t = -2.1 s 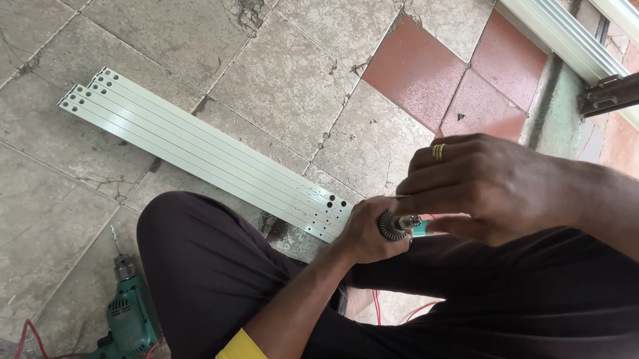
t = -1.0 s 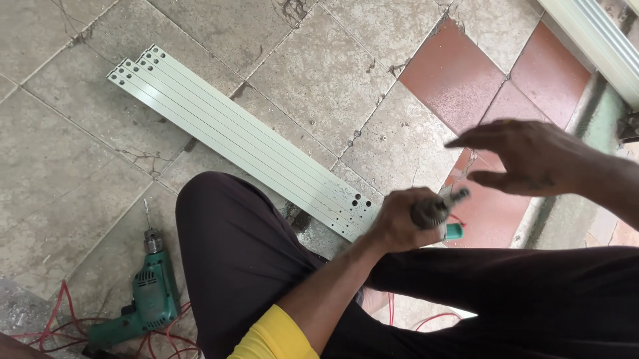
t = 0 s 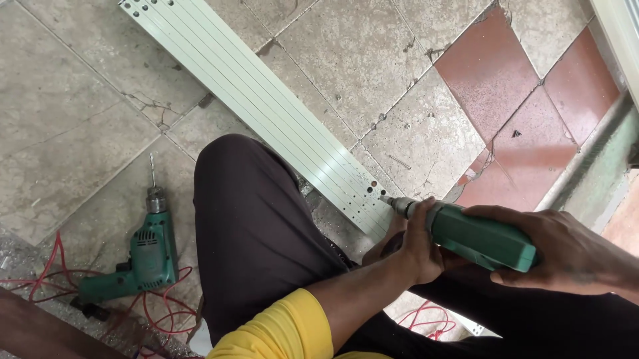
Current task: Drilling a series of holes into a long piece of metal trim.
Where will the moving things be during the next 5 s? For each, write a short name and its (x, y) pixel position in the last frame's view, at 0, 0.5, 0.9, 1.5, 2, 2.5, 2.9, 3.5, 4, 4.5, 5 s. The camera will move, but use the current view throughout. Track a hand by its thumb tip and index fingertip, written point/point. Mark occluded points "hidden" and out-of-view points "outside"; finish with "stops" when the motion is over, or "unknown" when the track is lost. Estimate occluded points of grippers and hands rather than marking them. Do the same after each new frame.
green electric drill with a stubby step bit: (467, 235) (465, 229) (462, 235) (463, 232) (465, 227) (455, 226) (444, 219) (450, 228) (456, 229) (475, 229) (456, 233)
left hand: (428, 198)/(459, 214) (422, 198)/(454, 211) (418, 200)/(449, 210) (420, 198)/(450, 209) (420, 197)/(456, 217) (411, 201)/(449, 207) (404, 199)/(439, 208) (411, 200)/(444, 201) (411, 199)/(448, 210) (421, 198)/(461, 214) (408, 206)/(446, 220)
right hand: (492, 284)/(473, 219) (490, 276)/(469, 212) (480, 277)/(459, 212) (480, 274)/(456, 210) (497, 266)/(472, 203) (482, 269)/(450, 199) (487, 257)/(451, 190) (473, 265)/(447, 207) (488, 271)/(455, 206) (516, 274)/(472, 204) (488, 277)/(456, 212)

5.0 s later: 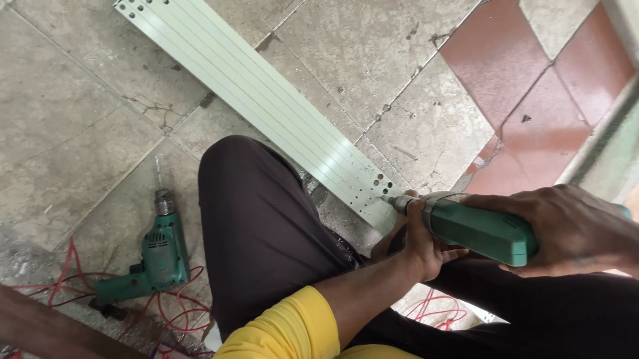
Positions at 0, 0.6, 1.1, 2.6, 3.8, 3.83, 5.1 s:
green electric drill with a stubby step bit: (469, 226) (465, 230) (458, 225) (454, 214) (468, 232) (469, 228) (474, 217)
left hand: (418, 198)/(458, 211) (415, 199)/(457, 207) (411, 196)/(451, 199) (412, 193)/(453, 197) (415, 202)/(453, 208) (416, 201)/(455, 208) (485, 237)/(483, 222)
right hand: (505, 272)/(470, 205) (498, 272)/(462, 206) (493, 265)/(460, 207) (486, 259)/(463, 193) (513, 279)/(479, 210) (514, 278)/(477, 208) (516, 215)/(505, 186)

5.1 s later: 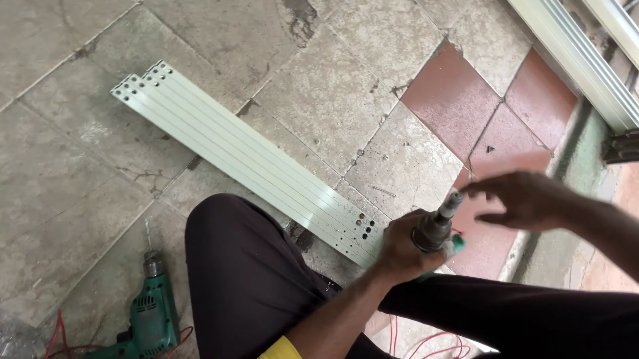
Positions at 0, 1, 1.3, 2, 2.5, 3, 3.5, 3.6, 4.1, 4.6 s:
green electric drill with a stubby step bit: (435, 231) (435, 233) (435, 235) (443, 245) (418, 237) (433, 241) (429, 236) (431, 236) (429, 224) (427, 234)
left hand: (448, 248)/(444, 235) (446, 239)/(435, 237) (448, 241)/(436, 239) (452, 261)/(443, 248) (402, 192)/(404, 194) (388, 213)/(409, 224) (384, 214)/(410, 226) (383, 214)/(412, 223) (382, 207)/(411, 220) (376, 217)/(405, 219)
right hand: (476, 224)/(462, 199) (484, 198)/(474, 182) (480, 205)/(468, 190) (495, 194)/(492, 175) (485, 281)/(437, 222) (463, 287)/(429, 219) (456, 278)/(421, 214) (459, 276)/(427, 215) (458, 261)/(428, 206) (457, 272)/(420, 214)

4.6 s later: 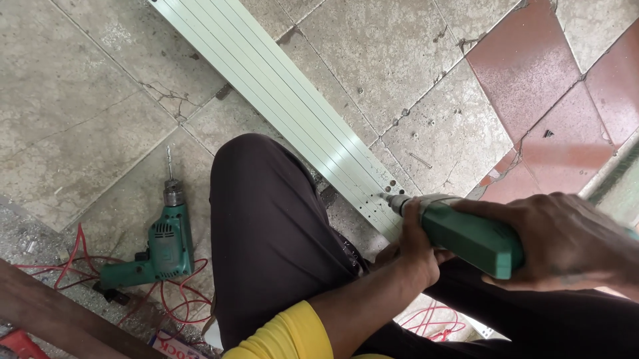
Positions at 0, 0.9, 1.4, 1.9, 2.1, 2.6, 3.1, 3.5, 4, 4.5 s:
green electric drill with a stubby step bit: (463, 232) (464, 223) (450, 243) (455, 211) (462, 211) (456, 247) (457, 216) (453, 231) (457, 220) (492, 224)
left hand: (409, 201)/(439, 209) (410, 196)/(438, 207) (399, 211)/(428, 208) (406, 192)/(439, 202) (409, 190)/(440, 203) (408, 210)/(439, 212) (409, 197)/(439, 207) (404, 201)/(436, 203) (410, 194)/(437, 200) (429, 194)/(452, 196)
right hand: (493, 283)/(463, 210) (502, 270)/(465, 204) (475, 287)/(447, 225) (493, 260)/(465, 193) (504, 255)/(469, 187) (487, 300)/(450, 227) (492, 260)/(463, 190) (489, 284)/(457, 214) (499, 263)/(458, 199) (567, 284)/(501, 220)

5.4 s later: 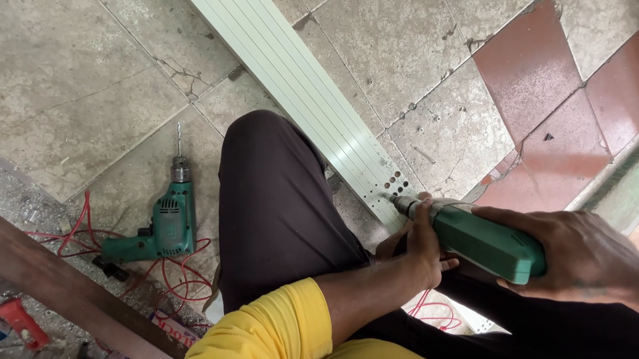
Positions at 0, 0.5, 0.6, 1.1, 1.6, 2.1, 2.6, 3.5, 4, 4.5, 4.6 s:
green electric drill with a stubby step bit: (477, 239) (462, 238) (461, 240) (472, 233) (451, 235) (466, 223) (461, 244) (469, 242) (477, 238) (457, 225) (451, 225)
left hand: (426, 201)/(441, 218) (412, 199)/(453, 214) (414, 199)/(449, 208) (422, 200)/(444, 213) (406, 202)/(441, 206) (416, 197)/(454, 216) (413, 207)/(439, 211) (419, 204)/(454, 215) (422, 200)/(451, 214) (405, 196)/(442, 203) (404, 195)/(443, 201)
right hand: (502, 287)/(480, 214) (489, 284)/(465, 211) (497, 287)/(474, 222) (504, 276)/(473, 210) (478, 277)/(455, 220) (502, 266)/(473, 200) (502, 296)/(466, 216) (513, 291)/(478, 217) (516, 290)/(478, 211) (488, 268)/(454, 206) (483, 269)/(452, 202)

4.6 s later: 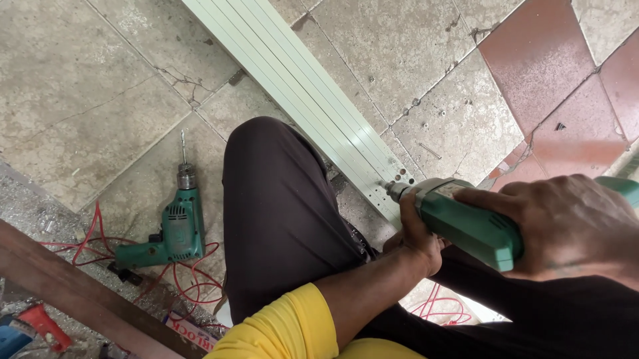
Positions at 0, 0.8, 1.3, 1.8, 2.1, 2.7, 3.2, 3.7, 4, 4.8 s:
green electric drill with a stubby step bit: (461, 219) (473, 198) (452, 227) (462, 203) (476, 216) (460, 207) (461, 215) (494, 234) (479, 242) (464, 241)
left hand: (412, 190)/(452, 194) (415, 179)/(454, 189) (400, 196)/(440, 196) (411, 181)/(449, 187) (420, 188)/(454, 199) (404, 183)/(435, 188) (401, 188)/(424, 192) (433, 198)/(455, 209) (430, 199)/(455, 212) (417, 200)/(443, 207)
right hand: (495, 264)/(461, 196) (521, 233)/(486, 173) (476, 263)/(453, 209) (509, 240)/(471, 177) (516, 256)/(472, 192) (507, 240)/(459, 182) (498, 253)/(464, 190) (534, 294)/(493, 210) (517, 291)/(476, 219) (497, 283)/(469, 227)

